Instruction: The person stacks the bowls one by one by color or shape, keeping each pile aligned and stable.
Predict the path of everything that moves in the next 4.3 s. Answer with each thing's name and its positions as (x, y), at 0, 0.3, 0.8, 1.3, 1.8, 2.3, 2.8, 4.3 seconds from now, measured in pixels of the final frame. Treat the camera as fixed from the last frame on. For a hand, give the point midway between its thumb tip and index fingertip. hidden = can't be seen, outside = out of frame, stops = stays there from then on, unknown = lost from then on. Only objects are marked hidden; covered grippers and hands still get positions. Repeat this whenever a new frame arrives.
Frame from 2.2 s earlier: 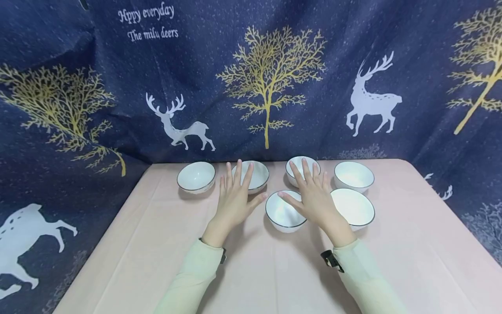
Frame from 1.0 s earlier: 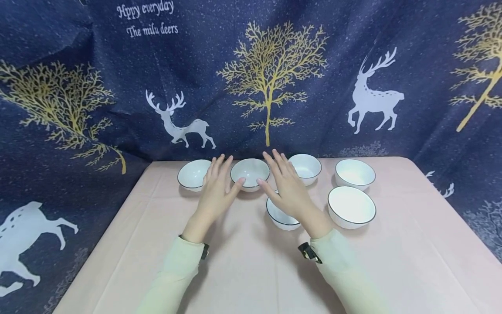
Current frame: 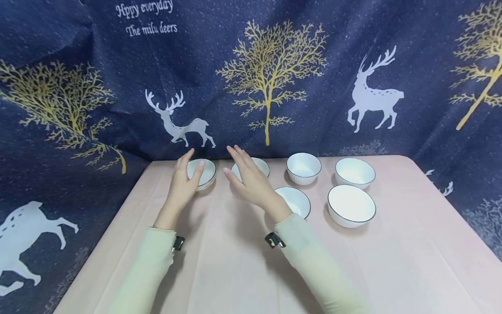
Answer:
left hand: (196, 155) (183, 152) (171, 154) (176, 169) (179, 177) stops
right hand: (225, 158) (218, 156) (213, 155) (212, 159) (216, 158) (219, 162) stops

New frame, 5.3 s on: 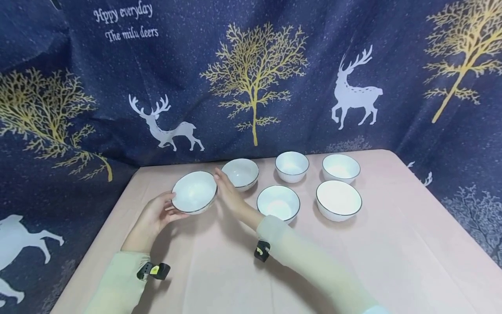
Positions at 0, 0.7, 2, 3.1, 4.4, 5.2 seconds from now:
shallow white bowl with dark rim: (195, 193) (201, 204) (218, 216) stops
left hand: (171, 193) (181, 204) (199, 213) (200, 211) (201, 168) (219, 172)
right hand: (215, 172) (223, 183) (238, 194) (240, 198) (238, 203) (239, 204)

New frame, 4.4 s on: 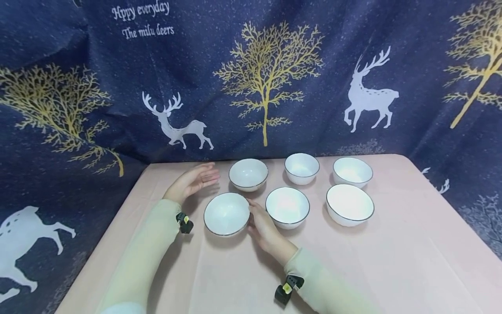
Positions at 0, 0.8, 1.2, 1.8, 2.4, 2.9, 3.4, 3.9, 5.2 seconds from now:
shallow white bowl with dark rim: (227, 215) (227, 216) (227, 216) (227, 215) (227, 216) (227, 216) (227, 215) (226, 216) (227, 226)
shallow white bowl with dark rim: (249, 174) (249, 174) (249, 175) (246, 176) (230, 173) (221, 173) (215, 174) (214, 180) (222, 204)
left hand: (210, 166) (228, 171) (230, 173) (228, 173) (213, 174) (205, 176) (197, 177) (194, 184) (197, 203)

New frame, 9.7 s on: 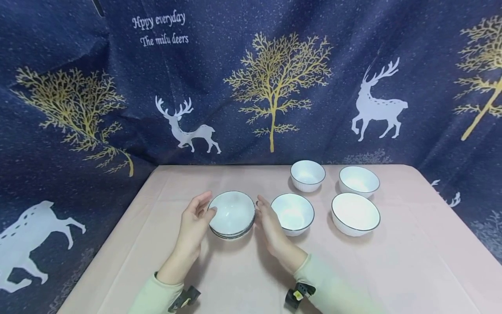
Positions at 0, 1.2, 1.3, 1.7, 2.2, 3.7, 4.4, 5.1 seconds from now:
left hand: (211, 201) (254, 193) (258, 194) (270, 197) (275, 202) (272, 215) stops
right hand: (259, 199) (283, 187) (286, 186) (301, 183) (319, 184) (336, 184) (372, 179) (386, 199)

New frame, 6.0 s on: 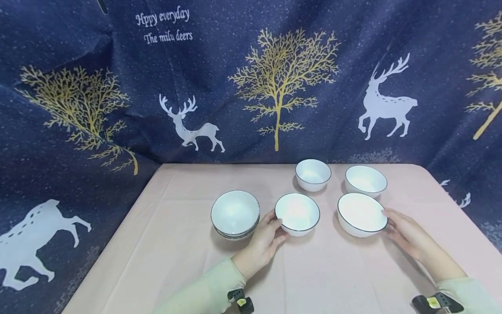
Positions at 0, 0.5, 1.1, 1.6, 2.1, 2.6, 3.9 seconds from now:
large white bowl with dark rim: (362, 215) (362, 215) (363, 215) (362, 213) (358, 207) (354, 200) (339, 190)
right hand: (383, 210) (381, 211) (384, 209) (383, 208) (377, 201) (374, 194) (355, 179)

